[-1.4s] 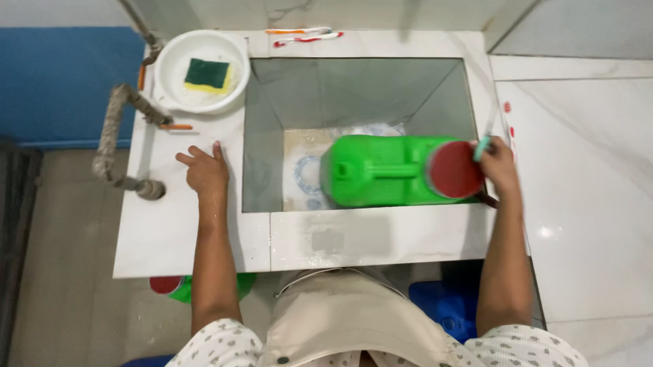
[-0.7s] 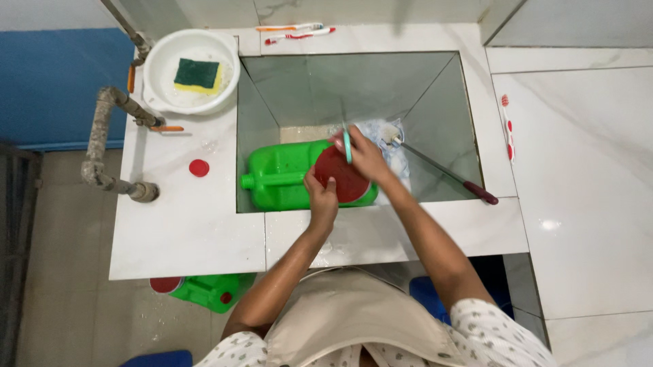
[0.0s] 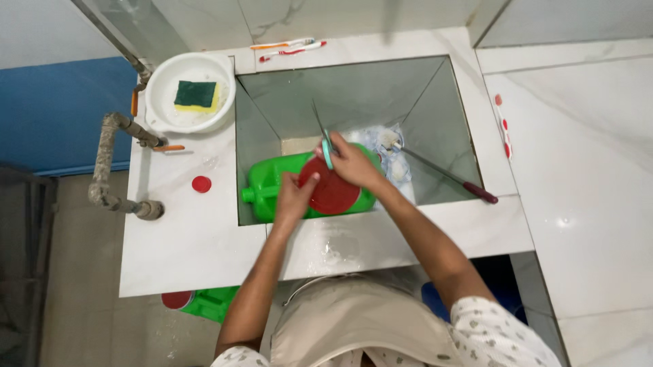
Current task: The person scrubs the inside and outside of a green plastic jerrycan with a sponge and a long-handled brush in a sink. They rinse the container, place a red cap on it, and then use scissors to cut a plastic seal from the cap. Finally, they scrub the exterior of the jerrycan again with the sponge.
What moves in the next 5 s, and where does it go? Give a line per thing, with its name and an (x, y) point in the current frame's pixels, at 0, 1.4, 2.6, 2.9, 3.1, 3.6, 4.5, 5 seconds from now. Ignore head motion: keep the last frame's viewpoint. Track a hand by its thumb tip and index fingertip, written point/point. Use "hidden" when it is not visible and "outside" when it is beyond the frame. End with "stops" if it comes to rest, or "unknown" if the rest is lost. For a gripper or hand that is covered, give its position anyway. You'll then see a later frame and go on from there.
large red cap: (330, 186) (369, 140) (398, 156) (394, 152) (398, 140) (378, 100) (255, 138) (254, 146)
teal-handled scissors: (324, 145) (412, 185) (430, 151) (427, 143) (430, 116) (433, 92) (481, 70) (481, 70)
yellow and green sponge: (196, 96) (196, 96) (196, 96) (196, 96) (196, 96) (196, 96) (196, 96) (182, 68)
white and purple plastic seal: hidden (364, 131) (390, 148) (387, 149) (395, 139) (408, 118) hidden hidden
left hand: (317, 175)/(303, 178) (371, 149)/(366, 134) (408, 162)/(401, 145) (410, 160)/(404, 142) (409, 147)/(402, 133) (368, 116)/(356, 106) (234, 139)/(237, 132) (231, 139)/(243, 128)
right hand: (325, 147)/(326, 138) (420, 171)/(399, 200) (421, 166)/(430, 150) (425, 153)/(424, 141) (420, 125)/(425, 113) (429, 92)/(435, 84) (307, 74)/(308, 67) (210, 72)/(187, 53)

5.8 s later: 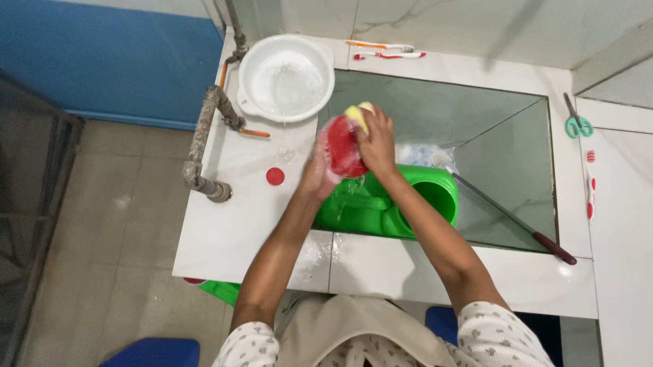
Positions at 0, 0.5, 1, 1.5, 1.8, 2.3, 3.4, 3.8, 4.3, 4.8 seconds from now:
green plastic jerrycan: (386, 203) (386, 203) (386, 203) (386, 203) (386, 203) (386, 203) (446, 164) (443, 172) (450, 174) (452, 175)
large red cap: (344, 147) (347, 144) (351, 142) (347, 148) (284, 143) (258, 171) stops
yellow and green sponge: (358, 116) (379, 119) (353, 138) (351, 121) (320, 110) (287, 80) hidden hidden hidden hidden
left hand: (318, 133)/(337, 123) (311, 115)/(329, 118) (332, 119)/(361, 121) (329, 126)/(354, 120) (305, 159)/(287, 127) (357, 207)/(352, 180) (437, 176)/(425, 163) (438, 177)/(427, 164) (444, 175)/(433, 174) (443, 179)/(438, 177)
right hand: (352, 137)/(354, 118) (364, 125)/(367, 113) (358, 147)/(364, 133) (350, 140)/(349, 131) (324, 110)/(327, 107) (295, 89)/(283, 70) (470, 121)/(472, 111) (461, 140)/(455, 133) (487, 139)/(483, 131) (479, 151)/(476, 146)

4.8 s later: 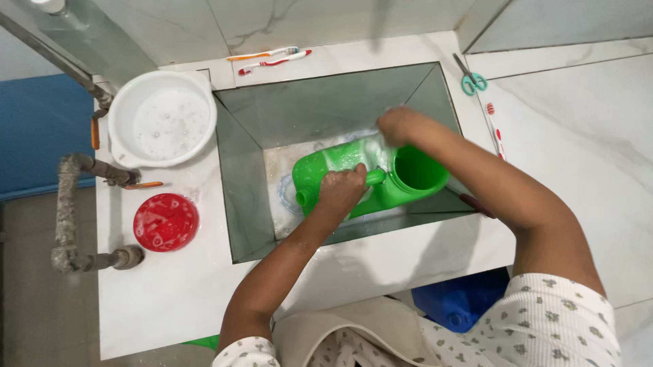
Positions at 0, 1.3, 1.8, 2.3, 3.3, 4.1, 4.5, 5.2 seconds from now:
green plastic jerrycan: (367, 175) (336, 153) (334, 158) (316, 152) (296, 157) (297, 167) stops
yellow and green sponge: hidden (351, 127) (370, 110) (323, 187) (319, 134) (317, 147) (308, 131) (350, 151)
left hand: (362, 180)/(355, 181) (332, 164)/(317, 153) (323, 166)/(303, 152) (284, 147)/(272, 153) (248, 158)/(247, 170) (247, 161)/(244, 179) (246, 159)/(245, 176) (238, 160)/(233, 177)
right hand: (392, 142)/(390, 138) (350, 141)/(350, 127) (356, 126)/(367, 107) (321, 210)/(314, 189) (317, 147)/(316, 132) (317, 159)/(319, 139) (306, 142)/(308, 124) (340, 147)/(356, 137)

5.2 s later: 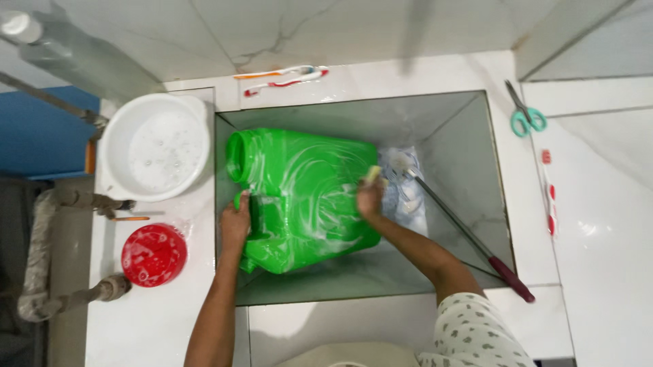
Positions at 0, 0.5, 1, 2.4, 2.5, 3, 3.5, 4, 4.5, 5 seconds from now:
green plastic jerrycan: (304, 199) (300, 204) (329, 200) (326, 201) (327, 199) (328, 209) (323, 204) (319, 201) (307, 202) (312, 191)
yellow and green sponge: (371, 177) (354, 159) (346, 138) (351, 154) (320, 140) (294, 147) (357, 124) (393, 146) (368, 147) (370, 170)
left hand: (245, 190)/(242, 204) (243, 196)/(242, 209) (276, 203)/(265, 197) (289, 184)/(276, 164) (288, 187)/(275, 164) (299, 189)/(283, 164) (302, 195)/(290, 165) (278, 198)/(271, 172) (252, 193)/(242, 175) (264, 170)/(256, 161)
right hand: (360, 172)/(380, 162) (338, 164)/(351, 152) (356, 162)/(353, 157) (347, 168)/(353, 155) (328, 162)/(338, 140) (299, 159)/(302, 139) (350, 125)/(360, 118) (353, 123)/(352, 122) (350, 150)/(360, 139) (360, 175)/(370, 163)

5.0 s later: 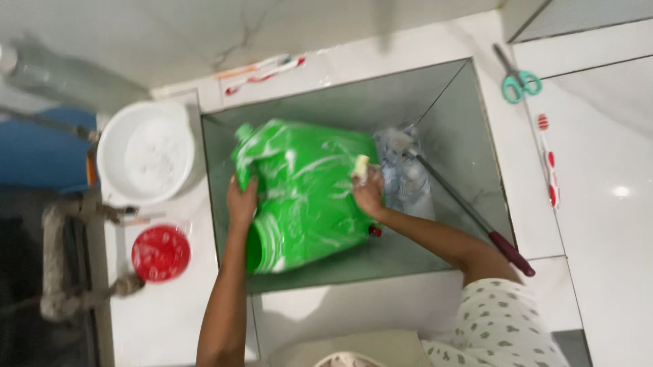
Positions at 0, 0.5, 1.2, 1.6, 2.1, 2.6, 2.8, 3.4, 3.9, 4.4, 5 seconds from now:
green plastic jerrycan: (304, 194) (314, 192) (315, 217) (301, 204) (308, 200) (326, 192) (314, 185) (318, 187) (319, 188) (314, 193) (314, 194)
yellow and green sponge: (362, 168) (301, 195) (340, 200) (328, 205) (332, 195) (335, 117) (330, 116) (291, 135) (246, 115) (265, 108) (273, 125)
orange tap lever: (91, 170) (91, 170) (91, 170) (111, 148) (102, 159) (65, 182) stops
left hand: (254, 178)/(247, 170) (283, 164)/(266, 145) (205, 188)/(213, 180) (97, 141)/(106, 151) (98, 151)/(100, 162) (308, 187)/(292, 171) (295, 171)/(281, 168) (298, 171)/(286, 167) stops
right hand: (352, 174)/(362, 161) (312, 211)/(300, 190) (368, 187)/(360, 167) (360, 202)/(352, 183) (366, 185)/(357, 168) (355, 109)/(354, 97) (338, 124)/(346, 103) (314, 127)/(308, 106) (277, 104)/(256, 91) (289, 84)/(284, 77) (290, 95)/(285, 95)

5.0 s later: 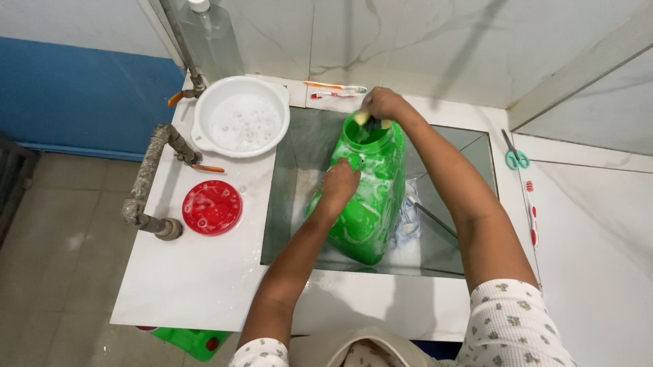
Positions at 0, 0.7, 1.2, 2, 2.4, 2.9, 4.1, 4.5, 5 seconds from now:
green plastic jerrycan: (363, 192) (360, 196) (356, 189) (381, 177) (385, 179) (368, 186) (391, 193) (391, 194) (370, 196)
yellow and green sponge: (371, 120) (268, 114) (248, 123) stops
red and white toothbrush: (533, 213) (533, 213) (533, 213) (533, 213) (533, 213) (530, 203) (433, 203) (428, 193) (266, 186)
left hand: (358, 171)/(344, 166) (359, 175)/(345, 168) (342, 169)/(327, 169) (377, 146)/(374, 127) (381, 157)/(380, 138) (350, 167)/(334, 164) (400, 190)/(385, 179) (395, 188)/(378, 180) (368, 191)/(350, 187)
right hand: (368, 110)/(362, 110) (302, 121)/(293, 113) (369, 108)/(366, 115) (367, 95)/(363, 103) (364, 98)/(360, 103) (500, 193)/(505, 191) (419, 227)/(424, 199) (419, 225)/(420, 199) (283, 193)/(261, 175)

